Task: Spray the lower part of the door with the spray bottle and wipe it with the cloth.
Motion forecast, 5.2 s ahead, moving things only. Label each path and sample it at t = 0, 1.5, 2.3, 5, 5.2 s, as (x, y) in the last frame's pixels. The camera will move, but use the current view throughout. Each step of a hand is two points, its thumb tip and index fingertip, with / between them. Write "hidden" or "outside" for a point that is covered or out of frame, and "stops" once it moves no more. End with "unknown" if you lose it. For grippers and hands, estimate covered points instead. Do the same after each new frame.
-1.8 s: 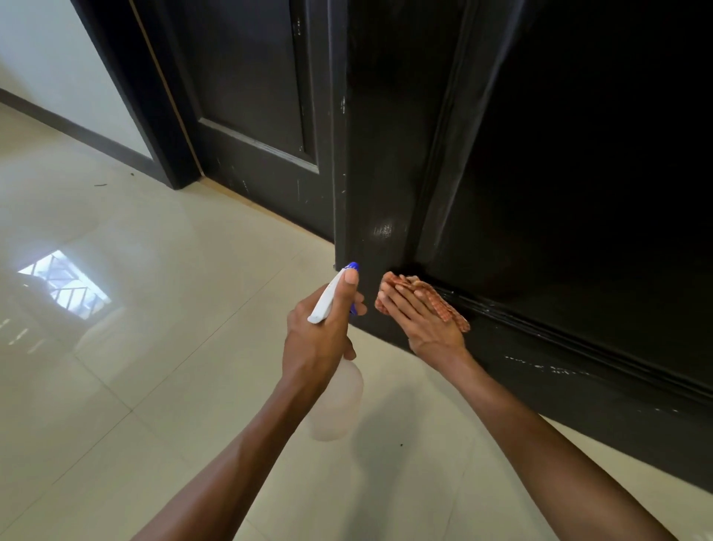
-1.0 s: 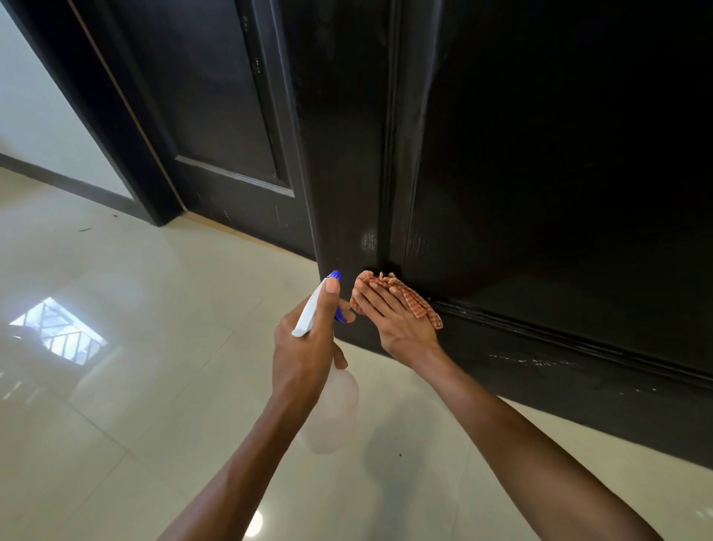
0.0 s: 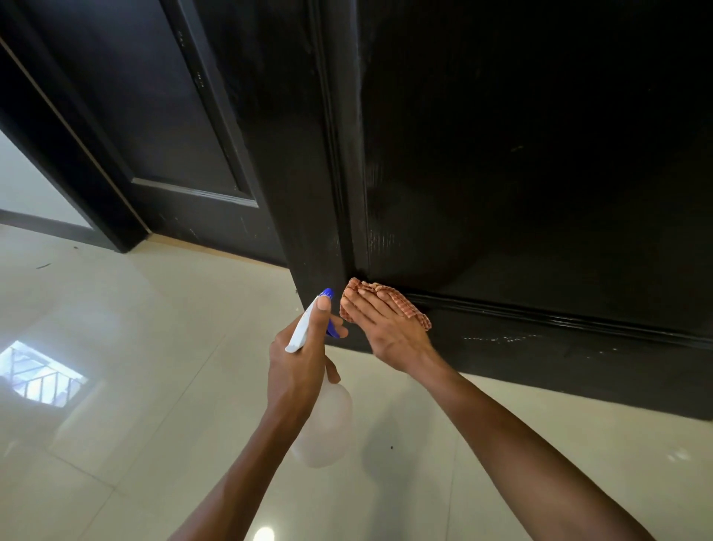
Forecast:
white spray bottle with blue nozzle: (324, 398) (339, 409) (416, 412) (415, 409) (438, 418)
red checkered cloth: (387, 303) (381, 312) (634, 342) (444, 353) (533, 369)
left hand: (319, 302)/(341, 327) (340, 319)/(365, 347) (436, 317)/(444, 351) (439, 322)/(444, 354) (463, 329)/(466, 361)
right hand: (376, 324)/(352, 294) (357, 326)/(364, 294) (644, 333)/(668, 344) (452, 355)/(473, 363) (571, 370)/(568, 387)

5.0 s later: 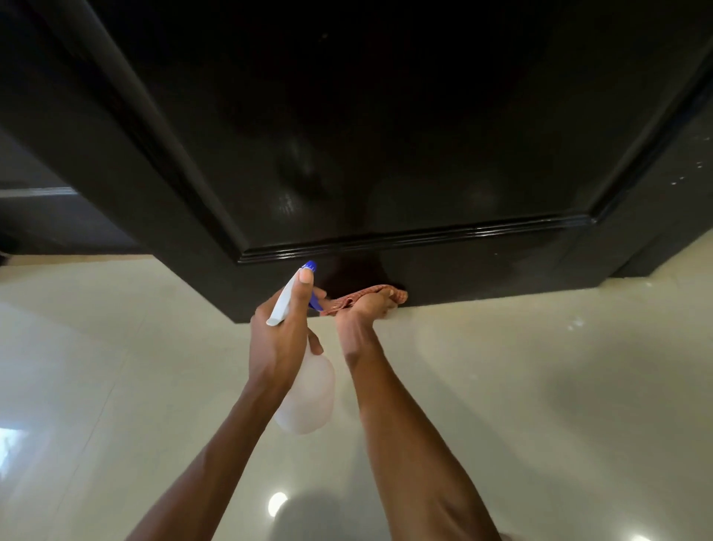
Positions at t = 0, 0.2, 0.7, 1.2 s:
white spray bottle with blue nozzle: (306, 371) (334, 372) (407, 344) (408, 349)
red checkered cloth: (365, 297) (445, 288) (476, 256) (481, 285)
left hand: (309, 273)/(332, 304) (339, 273)/(357, 304) (415, 249)/(424, 280) (418, 258)/(426, 290)
right hand: (373, 297)/(396, 297) (474, 279)/(479, 295) (473, 249)/(503, 246) (510, 276)/(519, 288)

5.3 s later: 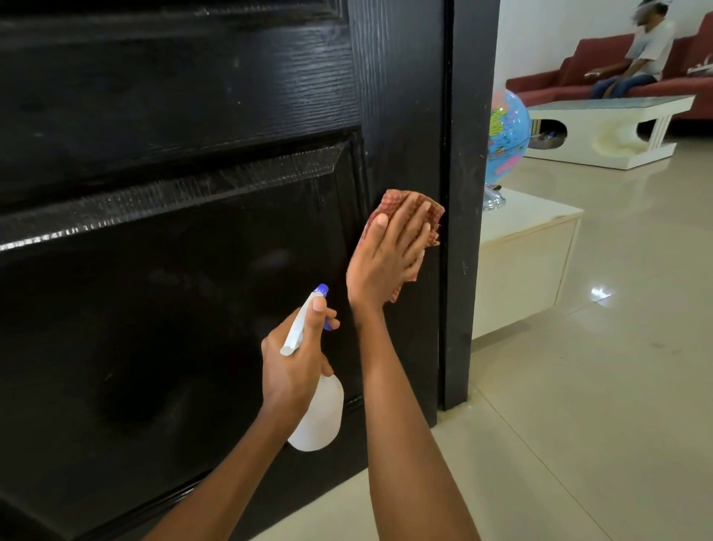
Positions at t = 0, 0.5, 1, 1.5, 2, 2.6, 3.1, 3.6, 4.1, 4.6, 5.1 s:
white spray bottle with blue nozzle: (319, 390) (312, 423) (263, 368) (261, 332) (287, 301) (262, 331) (171, 321) outside outside outside outside
red checkered cloth: hidden hidden (377, 193) (409, 295) (418, 131) (372, 165) (350, 134) outside (57, 154) outside outside
left hand: (315, 305)/(333, 319) (315, 331)/(331, 350) (263, 256)/(291, 284) (269, 207)/(296, 245) (289, 180)/(317, 217) (253, 215)/(287, 247) (118, 190)/(184, 221) outside outside outside outside

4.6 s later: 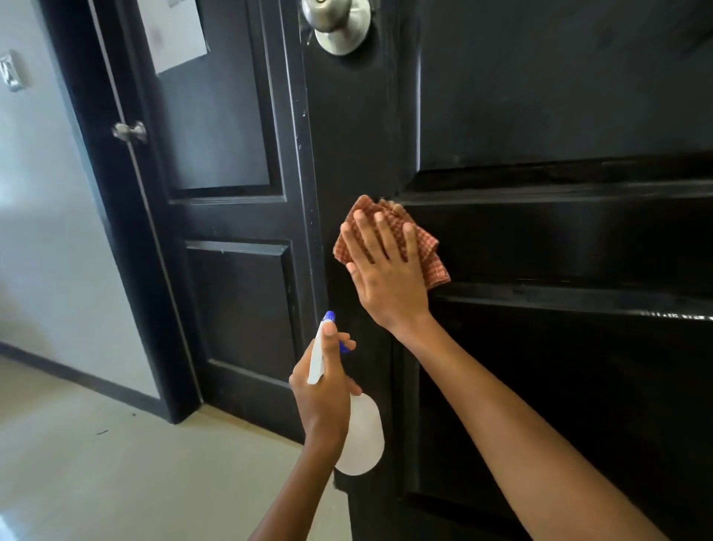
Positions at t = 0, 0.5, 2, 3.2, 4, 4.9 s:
white spray bottle with blue nozzle: (355, 413) (383, 453) (450, 450) (372, 418) (426, 443) (532, 447)
red checkered cloth: (388, 244) (387, 305) (579, 327) (427, 305) (572, 329) outside
left hand: (324, 331)/(347, 337) (360, 368)/(378, 373) (429, 353)/(448, 374) (351, 321)/(372, 342) (414, 337)/(433, 364) (530, 339)/(539, 368)
right hand: (351, 265)/(350, 223) (382, 338)/(357, 310) (528, 334)/(561, 293) (395, 324)/(396, 286) (520, 323)/(556, 292) (663, 327)/(708, 301)

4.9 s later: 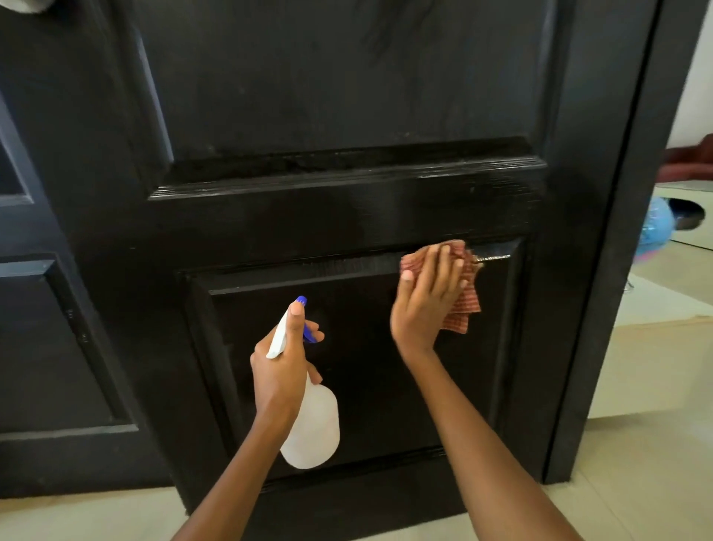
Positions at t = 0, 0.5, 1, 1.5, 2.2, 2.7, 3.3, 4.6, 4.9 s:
white spray bottle with blue nozzle: (310, 403) (368, 395) (396, 420) (411, 461) (421, 504) (432, 504) (434, 516) (426, 539) outside
red checkered cloth: (443, 281) (509, 269) (517, 321) (536, 392) (486, 464) (498, 428) (491, 432) hidden (423, 510)
left hand: (296, 311)/(316, 333) (357, 307)/(373, 328) (389, 336)/(405, 359) (402, 371)/(416, 397) (416, 417)/(429, 443) (425, 422)/(440, 449) (428, 430)/(441, 454) (416, 457)/(429, 487) (382, 479)/(399, 510)
right hand: (402, 278)/(425, 254) (488, 267)/(514, 244) (514, 319)/(540, 313) (544, 370)/(557, 384) (496, 441)/(508, 461) (483, 416)/(506, 418) (480, 423)/(498, 416) unknown

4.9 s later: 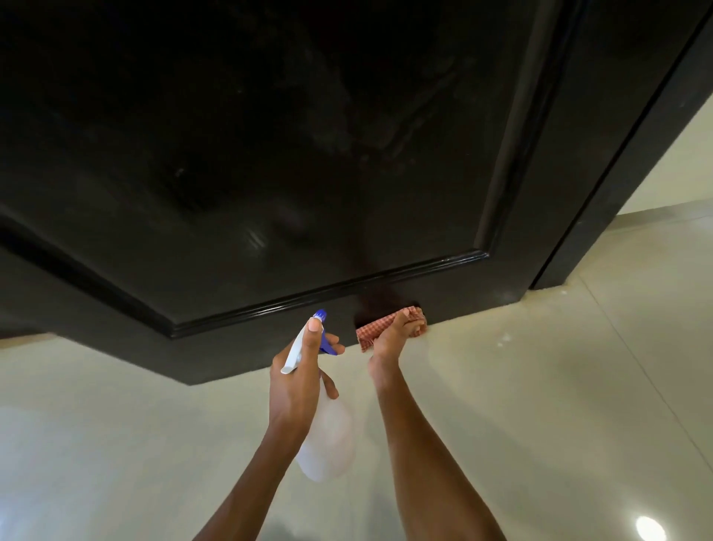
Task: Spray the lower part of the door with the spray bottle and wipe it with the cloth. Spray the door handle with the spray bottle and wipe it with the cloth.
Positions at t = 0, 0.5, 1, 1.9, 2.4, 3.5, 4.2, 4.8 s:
white spray bottle with blue nozzle: (325, 415) (223, 458) (149, 390) hidden hidden hidden hidden hidden
red checkered cloth: (390, 327) (361, 297) (308, 198) hidden hidden hidden hidden hidden
left hand: (308, 322)/(337, 350) (176, 366)/(223, 374) (65, 285)/(149, 295) unknown
right hand: (402, 311)/(413, 323) (349, 292)/(373, 271) (270, 229)/(276, 172) unknown

